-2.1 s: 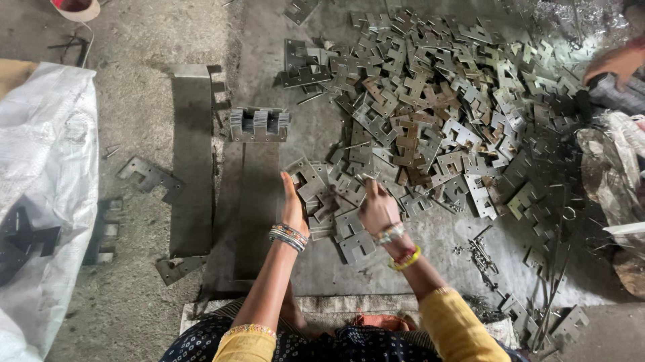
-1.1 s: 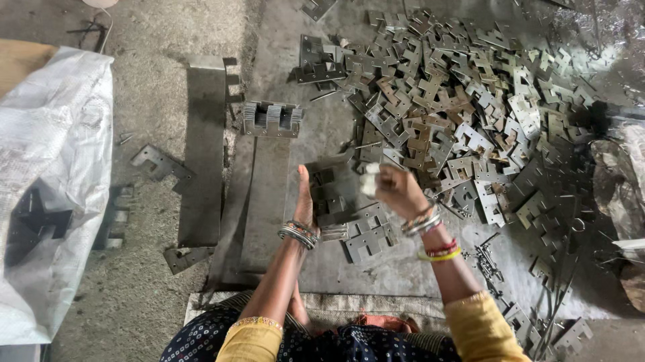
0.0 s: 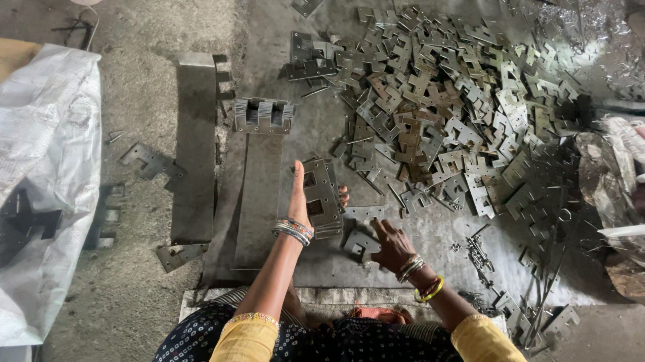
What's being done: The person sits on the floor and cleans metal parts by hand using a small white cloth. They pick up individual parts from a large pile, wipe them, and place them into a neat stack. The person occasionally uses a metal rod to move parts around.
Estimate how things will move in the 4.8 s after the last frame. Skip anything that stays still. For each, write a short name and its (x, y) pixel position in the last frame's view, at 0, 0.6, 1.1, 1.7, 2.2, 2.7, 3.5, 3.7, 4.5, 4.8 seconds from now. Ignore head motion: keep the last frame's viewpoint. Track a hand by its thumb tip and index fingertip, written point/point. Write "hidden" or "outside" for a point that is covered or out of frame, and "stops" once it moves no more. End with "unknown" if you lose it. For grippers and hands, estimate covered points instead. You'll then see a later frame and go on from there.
thick bunch of E-shaped metal plates: (321, 196) (339, 206) (330, 200) (319, 192) (323, 191) (322, 191) (327, 198) stops
grey E-shaped metal plate: (365, 223) (378, 202) hidden hidden hidden hidden hidden hidden hidden hidden
left hand: (292, 164)/(332, 177) (329, 175)/(327, 177) (329, 179)/(322, 174) (301, 162)/(314, 166) (300, 160)/(331, 170) (290, 159)/(326, 168) (305, 161)/(326, 169) (309, 165)/(316, 170) (304, 159)/(329, 166) (316, 161)/(337, 174)
right hand: (370, 255)/(372, 224) (375, 220)/(372, 203) (379, 206)/(382, 197) (315, 227)/(314, 221) (376, 138)/(391, 122) (379, 145)/(380, 129) (384, 184)/(374, 165) (369, 173)/(350, 164) (395, 169)/(400, 157) (406, 186)/(421, 171)

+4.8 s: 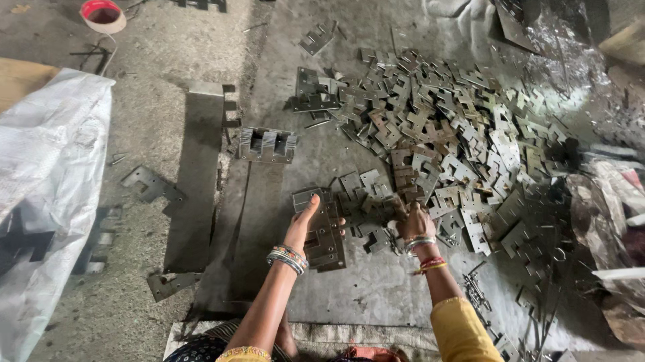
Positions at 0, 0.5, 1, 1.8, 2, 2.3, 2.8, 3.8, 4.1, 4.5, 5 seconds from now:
left hand: (314, 197)/(333, 210) (327, 209)/(329, 211) (333, 215)/(335, 208) (329, 210)/(333, 208) (306, 199)/(321, 202) (325, 205)/(330, 203) (316, 198)/(332, 209) (334, 220)/(333, 217) (331, 210)/(341, 214) (329, 214)/(339, 216) (316, 201)/(327, 206)
right hand: (399, 223)/(413, 209) (392, 218)/(392, 210) (406, 251)/(407, 241) (383, 247)/(380, 233) (391, 232)/(395, 222) (377, 214)/(367, 192) (383, 241)/(374, 225) (392, 225)/(392, 218) (382, 241)/(376, 220) (379, 199)/(390, 183) (382, 224)/(378, 208)

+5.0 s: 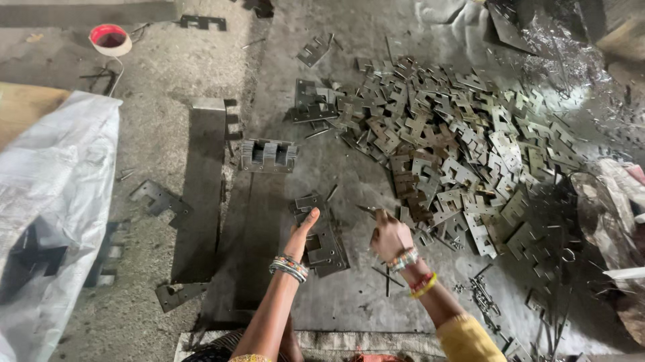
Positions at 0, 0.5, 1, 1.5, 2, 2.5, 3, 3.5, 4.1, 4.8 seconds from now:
thick bunch of E-shaped metal plates: (324, 237) (318, 241) (339, 256) (344, 268) (338, 252) (328, 254) (272, 238) (257, 166) (264, 178) (267, 152)
long thin metal rod tongs: (559, 317) (559, 317) (559, 317) (559, 317) (559, 317) (559, 317) hidden hidden hidden (564, 335)
left hand: (314, 210)/(325, 215) (324, 222)/(326, 220) (338, 272)/(335, 235) (333, 277)/(341, 244) unknown
right hand: (381, 231)/(376, 215) (335, 221)/(333, 200) (384, 297)/(399, 263) (373, 290)/(382, 252) (358, 278)/(377, 248) (344, 277)/(353, 248) (281, 255)/(288, 225) (259, 184)/(274, 147) (270, 195)/(302, 162) outside

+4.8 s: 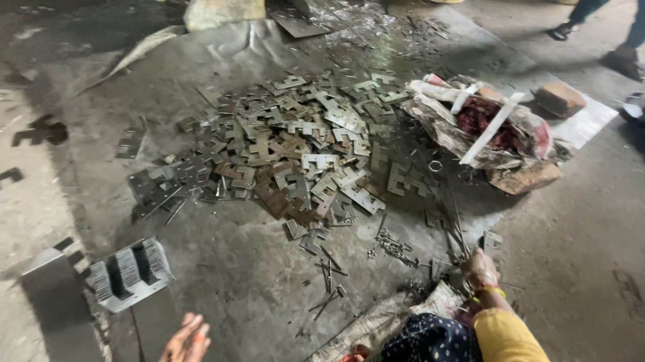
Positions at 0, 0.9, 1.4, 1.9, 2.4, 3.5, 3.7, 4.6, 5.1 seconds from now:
long thin metal rod tongs: (459, 223) (202, 156) (203, 172) (308, 217) (231, 220) (357, 228) (397, 181) (427, 145) (401, 201)
left hand: (203, 329)/(197, 307) (207, 308)/(205, 304) (199, 310)/(197, 306) (212, 311)/(206, 307) (217, 309)/(211, 304) (242, 303)/(234, 294) (245, 300)/(237, 293) (256, 308)/(247, 299) (257, 303)/(251, 292)
right hand: (463, 257)/(472, 252) (240, 197)/(243, 176) (223, 195)/(217, 188) (366, 253)/(359, 235) (294, 249)/(286, 238) (379, 270)/(375, 244) (408, 228)/(417, 212) (425, 173)/(438, 166) (420, 250)/(422, 233)

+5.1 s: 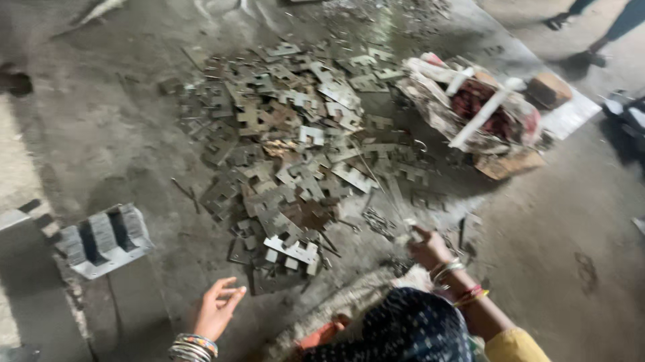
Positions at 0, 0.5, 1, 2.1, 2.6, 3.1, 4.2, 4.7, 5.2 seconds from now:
long thin metal rod tongs: (391, 193) (461, 190) (401, 217) (422, 180) (495, 249) (430, 200) (369, 218) stops
small bunch of E-shaped metal plates: (477, 232) (477, 232) (477, 232) (477, 232) (477, 232) (477, 232) (480, 228) (482, 238) (370, 220)
left hand: (243, 291)/(236, 280) (248, 285)/(238, 275) (244, 289)/(234, 278) (247, 291)/(237, 281) (250, 291)/(241, 279) (250, 292)/(241, 280) (248, 301)/(240, 288) (255, 291)/(244, 279) (257, 290)/(259, 281)
right hand: (409, 243)/(411, 226) (468, 246)/(477, 229) (433, 256)/(429, 233) (443, 232)/(448, 214) (513, 314)/(519, 295) (462, 274)/(465, 249) (479, 237)/(488, 229) (485, 237)/(495, 239) (384, 229)/(385, 218)

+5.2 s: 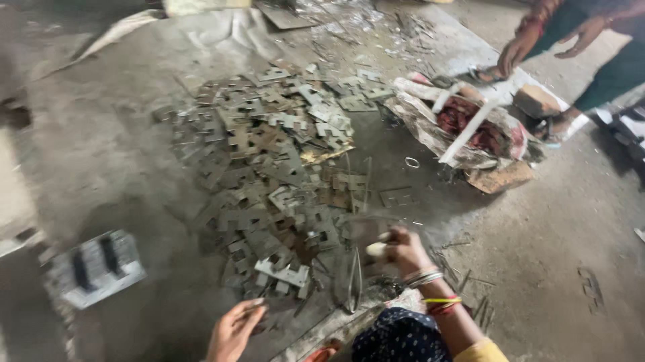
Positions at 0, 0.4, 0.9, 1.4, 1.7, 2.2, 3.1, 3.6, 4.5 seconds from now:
small bunch of E-shaped metal plates: (371, 241) (263, 303) (259, 303) (219, 331) (210, 330) (225, 326) (211, 321) (219, 314) (215, 315)
left hand: (260, 308)/(262, 299) (241, 308)/(245, 308) (235, 311)/(233, 306) (194, 303)/(219, 296) (190, 304)/(224, 297) (223, 309)/(233, 304) (211, 307)/(214, 296) (218, 303)/(220, 297) (194, 299)/(210, 290)
right hand: (384, 251)/(385, 240) (280, 301)/(281, 294) (290, 304)/(287, 296) (294, 313)/(296, 306) (298, 306)/(297, 300) (292, 293)/(288, 273) (272, 286)/(277, 261) (270, 273)/(271, 259) (271, 282)/(269, 270)

